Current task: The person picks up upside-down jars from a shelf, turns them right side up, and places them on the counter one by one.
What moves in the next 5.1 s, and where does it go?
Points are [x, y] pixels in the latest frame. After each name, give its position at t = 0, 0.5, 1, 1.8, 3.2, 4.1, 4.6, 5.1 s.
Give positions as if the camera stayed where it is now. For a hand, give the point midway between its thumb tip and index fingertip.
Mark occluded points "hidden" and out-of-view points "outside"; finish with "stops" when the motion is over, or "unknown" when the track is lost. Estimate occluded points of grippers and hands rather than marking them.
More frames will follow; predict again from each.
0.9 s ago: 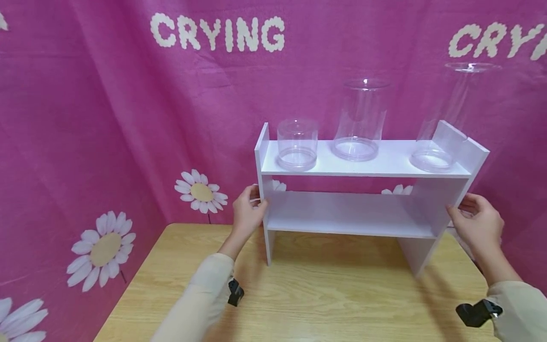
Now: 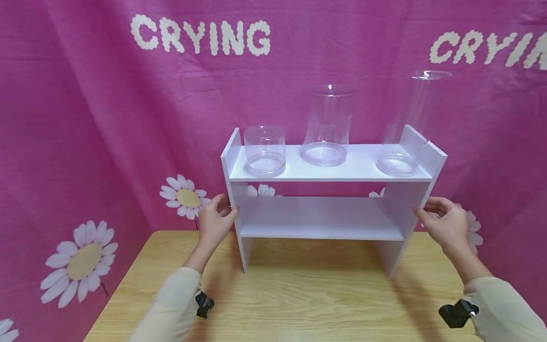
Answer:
white two-tier shelf: [325, 201] [305, 202] [286, 204] [274, 203] [277, 202] [280, 203] stops
short clear plastic jar: [265, 150] [245, 152] [224, 155] [212, 154] [217, 154] stops
medium wide clear plastic jar: [328, 125] [307, 126] [287, 128] [273, 129] [278, 128] stops
left hand: [241, 201] [223, 204] [204, 206] [194, 206] [195, 206] [199, 207] [198, 205] [191, 199]
right hand: [414, 203] [394, 204] [376, 204] [363, 201] [364, 200] [367, 200] [366, 205] [365, 206]

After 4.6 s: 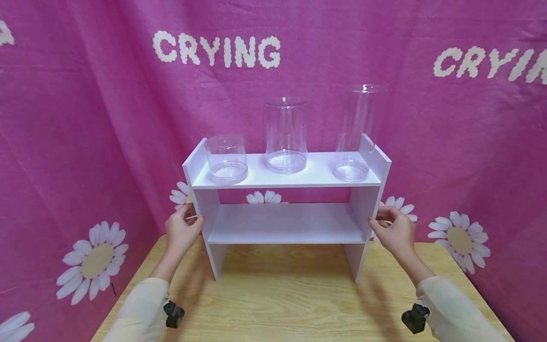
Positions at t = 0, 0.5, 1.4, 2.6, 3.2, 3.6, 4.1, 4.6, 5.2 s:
short clear plastic jar: [227, 160] [227, 160] [227, 160] [226, 158] [225, 160] [224, 168] [230, 197] [260, 244] [278, 262]
left hand: [207, 208] [201, 202] [212, 177] [228, 144] [224, 145] [222, 151] [227, 181] [259, 226] [276, 244]
right hand: [371, 212] [370, 213] [371, 212] [371, 212] [371, 212] [371, 213] [369, 217] [329, 234] [301, 261]

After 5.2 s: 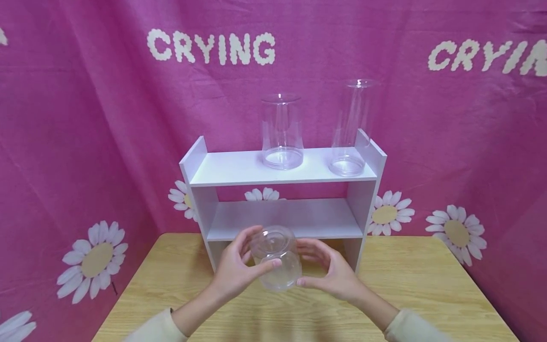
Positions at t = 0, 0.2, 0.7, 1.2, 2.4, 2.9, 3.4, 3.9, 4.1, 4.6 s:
short clear plastic jar: [276, 258] [276, 259] [277, 261] [281, 263] [288, 270] [283, 272] [266, 282] [246, 282] [237, 286] [230, 295]
left hand: [273, 240] [274, 240] [274, 241] [272, 243] [290, 271] [286, 265] [271, 276] [248, 279] [241, 284] [234, 291]
right hand: [298, 257] [296, 256] [289, 260] [291, 263] [294, 269] [292, 269] [315, 258] [346, 237] [358, 229] [372, 220]

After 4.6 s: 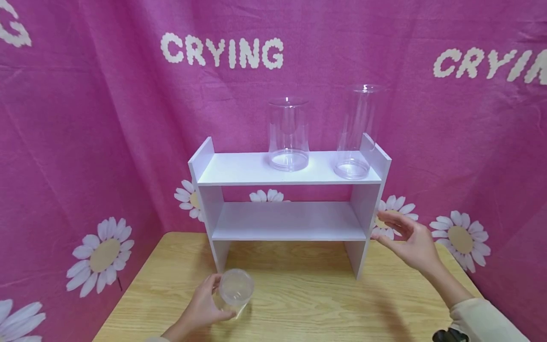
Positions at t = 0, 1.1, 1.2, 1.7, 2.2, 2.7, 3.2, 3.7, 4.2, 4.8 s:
short clear plastic jar: [233, 294] [227, 304] stops
left hand: [237, 291] [233, 299] [233, 298] [231, 261] [258, 202] [276, 150] [282, 118] [286, 112] [288, 112] [276, 115]
right hand: [376, 223] [375, 208] stops

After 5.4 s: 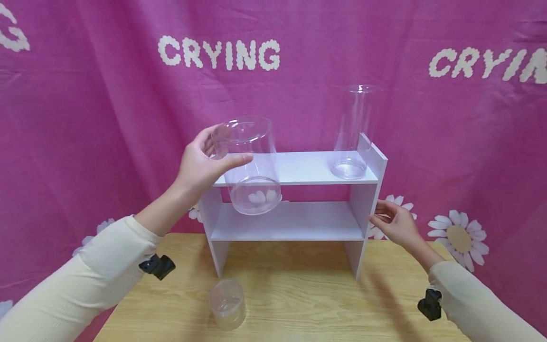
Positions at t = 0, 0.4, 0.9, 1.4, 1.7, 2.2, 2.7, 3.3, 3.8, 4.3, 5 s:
medium wide clear plastic jar: [250, 165] [256, 206] [274, 259] [281, 267] [279, 257] [279, 253] [282, 261] [288, 266] [290, 275] [289, 279] [287, 281]
left hand: [243, 142] [250, 186] [272, 234] [278, 244] [276, 236] [275, 232] [278, 238] [281, 243] [276, 245] [287, 268] [293, 279]
right hand: [369, 208] [369, 208] [369, 208] [379, 207] [370, 215] [343, 231] [316, 257] [299, 272] [308, 275] [310, 273] [303, 277]

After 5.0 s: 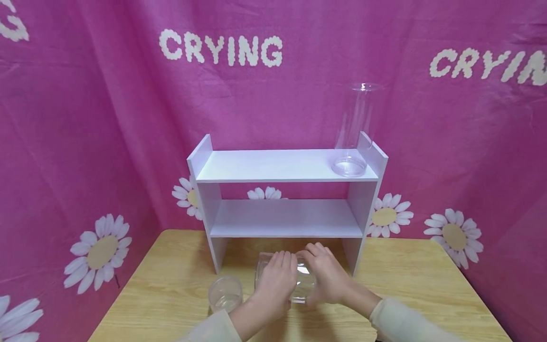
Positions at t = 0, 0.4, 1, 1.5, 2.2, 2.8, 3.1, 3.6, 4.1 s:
medium wide clear plastic jar: [287, 277] [287, 278] [291, 277] [288, 293] [282, 295] stops
left hand: [292, 276] [293, 277] [289, 274] [286, 283] [280, 288] [279, 289] [279, 289] [277, 275] [285, 243]
right hand: [303, 274] [303, 272] [333, 249] [354, 227] [372, 212] [371, 208] stops

